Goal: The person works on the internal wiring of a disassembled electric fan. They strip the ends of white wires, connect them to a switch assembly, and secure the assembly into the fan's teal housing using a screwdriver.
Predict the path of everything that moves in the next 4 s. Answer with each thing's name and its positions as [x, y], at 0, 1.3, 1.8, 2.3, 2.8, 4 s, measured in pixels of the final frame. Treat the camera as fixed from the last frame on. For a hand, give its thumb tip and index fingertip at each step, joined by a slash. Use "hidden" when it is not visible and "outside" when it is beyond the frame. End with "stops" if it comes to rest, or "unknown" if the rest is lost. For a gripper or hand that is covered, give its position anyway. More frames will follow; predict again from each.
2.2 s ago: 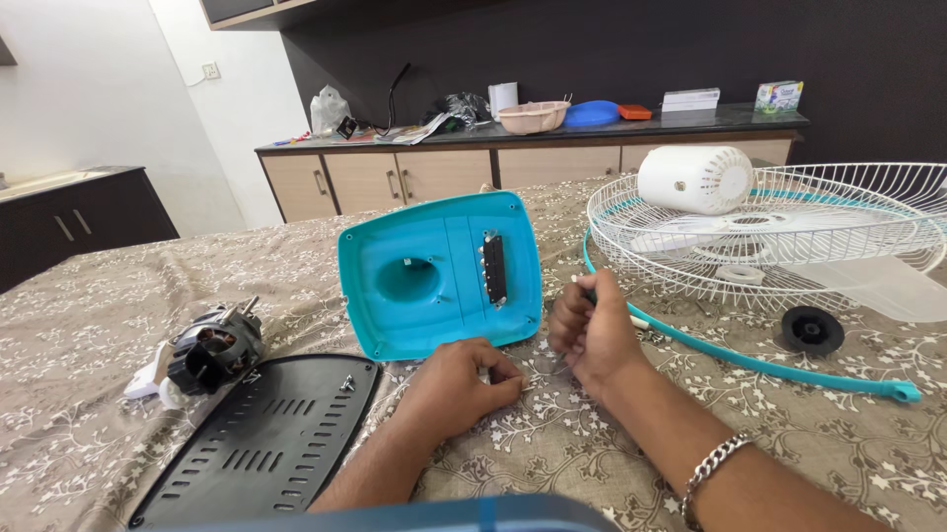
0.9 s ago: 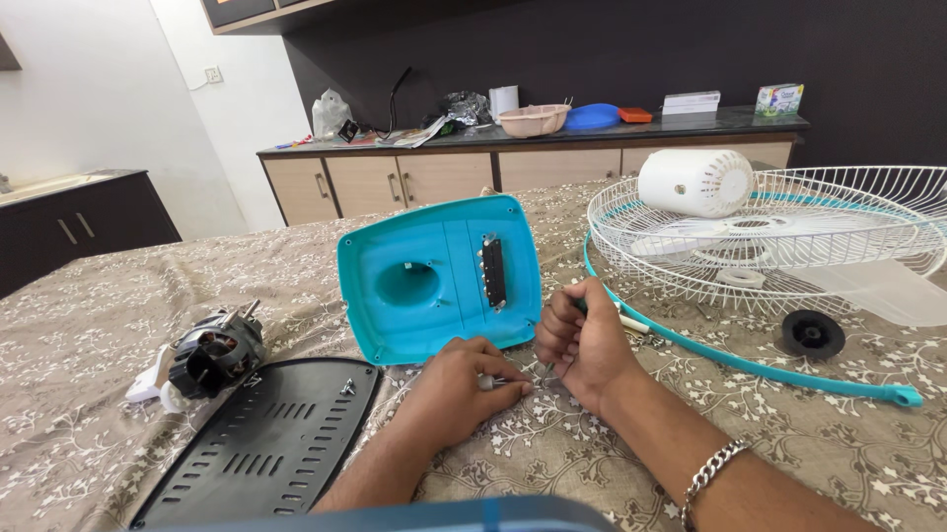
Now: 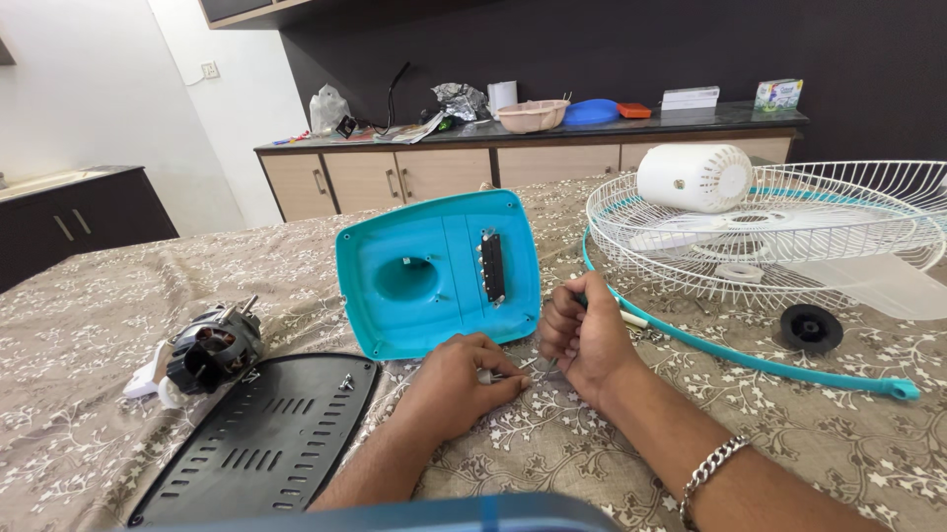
white cylindrical capacitor with wire leads: [485, 377] [490, 386] [484, 379] [472, 375] [492, 337] [543, 338]
green-handled cutting tool: [571, 322] hidden [561, 307] [597, 347] [597, 347] hidden
left hand: [523, 391]/[516, 379] [530, 398]/[527, 390] [516, 393]/[522, 351] [460, 323]/[466, 311] [469, 324]/[480, 319] [486, 341]/[488, 346]
right hand: [571, 280]/[587, 319] [596, 270]/[598, 304] [564, 322]/[554, 286] [472, 347]/[481, 312] [495, 325]/[485, 327] [506, 343]/[510, 335]

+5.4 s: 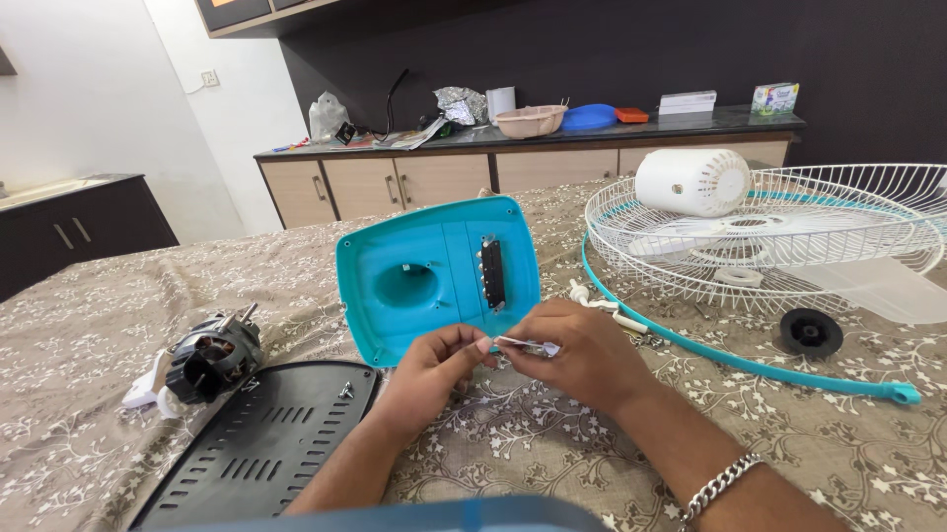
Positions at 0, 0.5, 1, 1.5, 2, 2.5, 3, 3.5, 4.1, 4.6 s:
white cylindrical capacitor with wire leads: [547, 349] [558, 372] [546, 344] [552, 380] [538, 347] [542, 337] [541, 343] [539, 348] [545, 336] [540, 347]
left hand: [483, 343]/[491, 352] [481, 334]/[485, 332] [480, 338]/[489, 355] [479, 334]/[477, 336] [473, 340]/[484, 356] [482, 337]/[484, 347] [473, 332]/[485, 356] [483, 343]/[487, 355] [462, 324]/[482, 344] [480, 341]/[486, 361]
right hand: [507, 356]/[508, 342] [507, 328]/[509, 343] [504, 352]/[505, 341] [500, 334]/[509, 348] [497, 355]/[503, 346] [498, 336]/[500, 348] [502, 349]/[498, 339] [499, 350]/[505, 342] [502, 332]/[506, 332] [500, 349]/[506, 340]

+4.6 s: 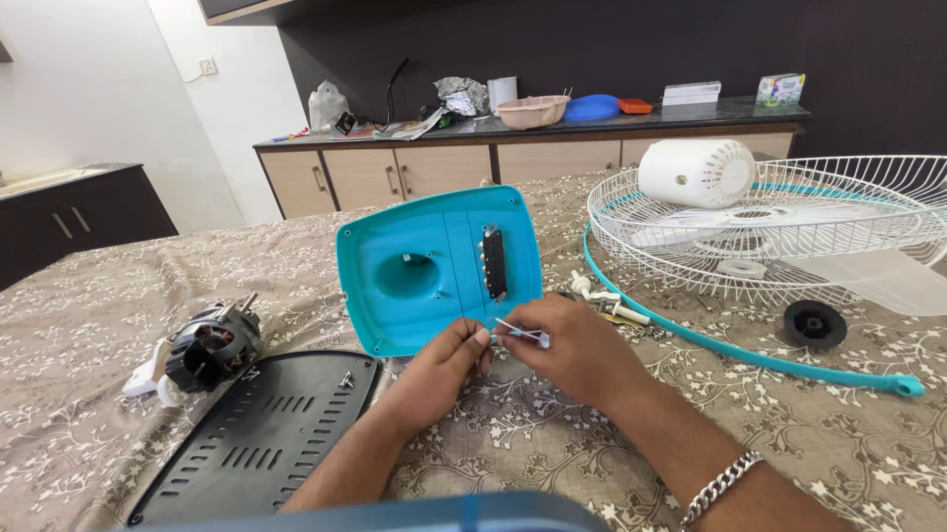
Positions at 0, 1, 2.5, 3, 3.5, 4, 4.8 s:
white cylindrical capacitor with wire leads: [542, 340] [542, 343] [564, 378] [546, 336] [569, 384] [549, 331] [559, 370]

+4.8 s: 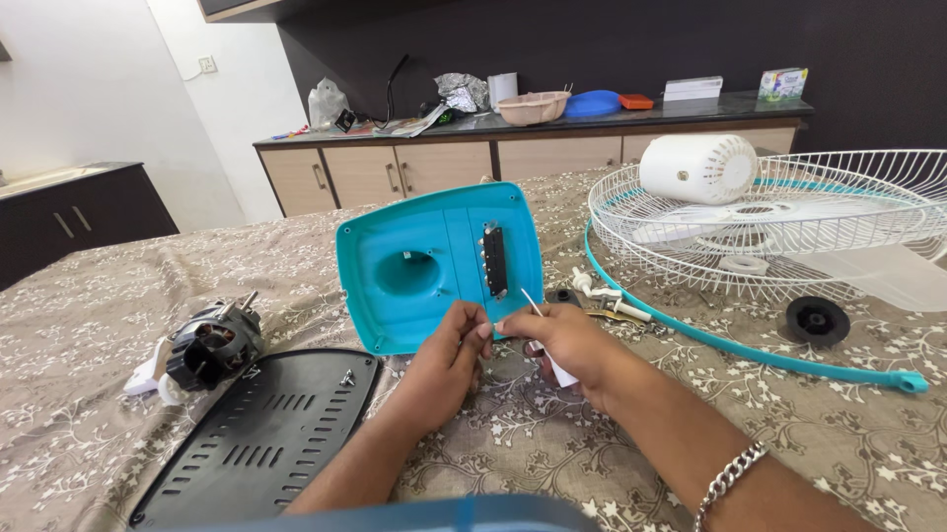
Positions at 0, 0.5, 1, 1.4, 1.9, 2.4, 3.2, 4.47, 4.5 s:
white cylindrical capacitor with wire leads: [561, 368] [543, 332] [563, 368] [545, 332] [542, 335] [545, 332] [559, 367] [520, 323] [521, 323]
right hand: [507, 327]/[509, 339] [504, 340]/[502, 329] [500, 326]/[511, 336] [500, 336]/[504, 327] [501, 341]/[508, 344] [501, 337]/[504, 332] [506, 319]/[510, 336] [498, 323]/[506, 311] [498, 321]/[503, 309]

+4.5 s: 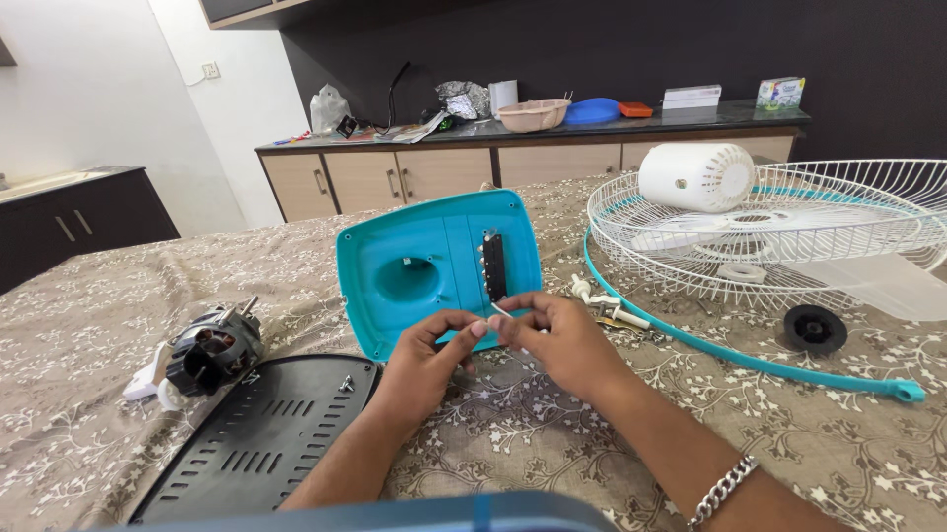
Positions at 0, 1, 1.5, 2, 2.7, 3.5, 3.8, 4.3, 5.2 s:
white cylindrical capacitor with wire leads: [518, 325] [557, 320] [542, 336] [535, 330] [557, 372] [538, 340] [543, 337] [534, 338] [541, 330]
left hand: [479, 331]/[484, 332] [469, 319]/[476, 324] [484, 335]/[488, 349] [464, 320]/[489, 340] [483, 342]/[481, 343] [481, 337]/[487, 353] [480, 337]/[482, 341] [473, 330]/[488, 352] [474, 327]/[486, 351]
right hand: [495, 323]/[501, 311] [510, 328]/[516, 315] [503, 348]/[510, 329] [511, 341]/[508, 327] [498, 346]/[496, 354] [507, 346]/[504, 334] [502, 343]/[509, 346] [501, 346]/[498, 336] [503, 340]/[503, 329]

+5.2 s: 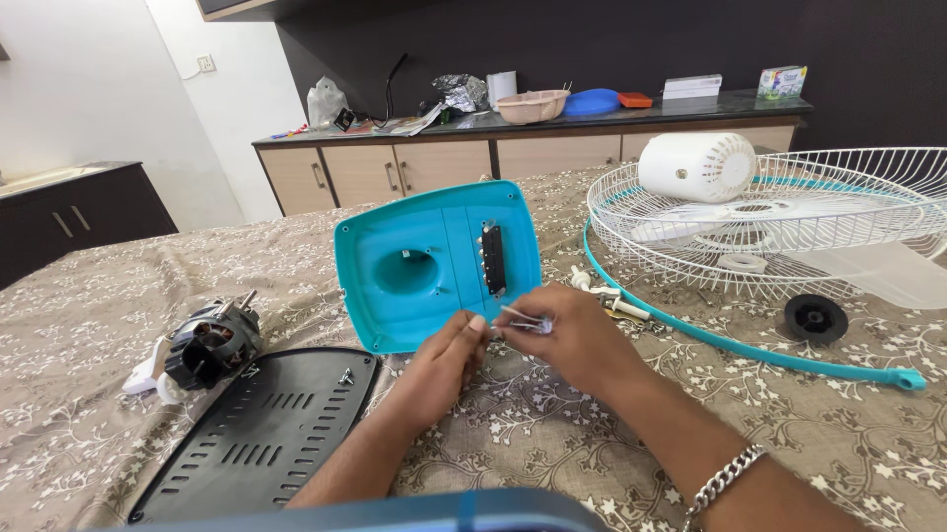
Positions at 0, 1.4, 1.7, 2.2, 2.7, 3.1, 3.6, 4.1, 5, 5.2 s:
white cylindrical capacitor with wire leads: [543, 325] [544, 334] [569, 370] [541, 334] [560, 371] [539, 336] [566, 374] [545, 328] [542, 331] [539, 334]
right hand: [505, 335]/[505, 324] [508, 342]/[511, 343] [504, 325]/[504, 330] [502, 341]/[502, 329] [498, 322]/[492, 327] [502, 343]/[497, 328] [502, 325]/[498, 331] [507, 336]/[503, 323] [501, 341]/[501, 336] [501, 343]/[499, 330]

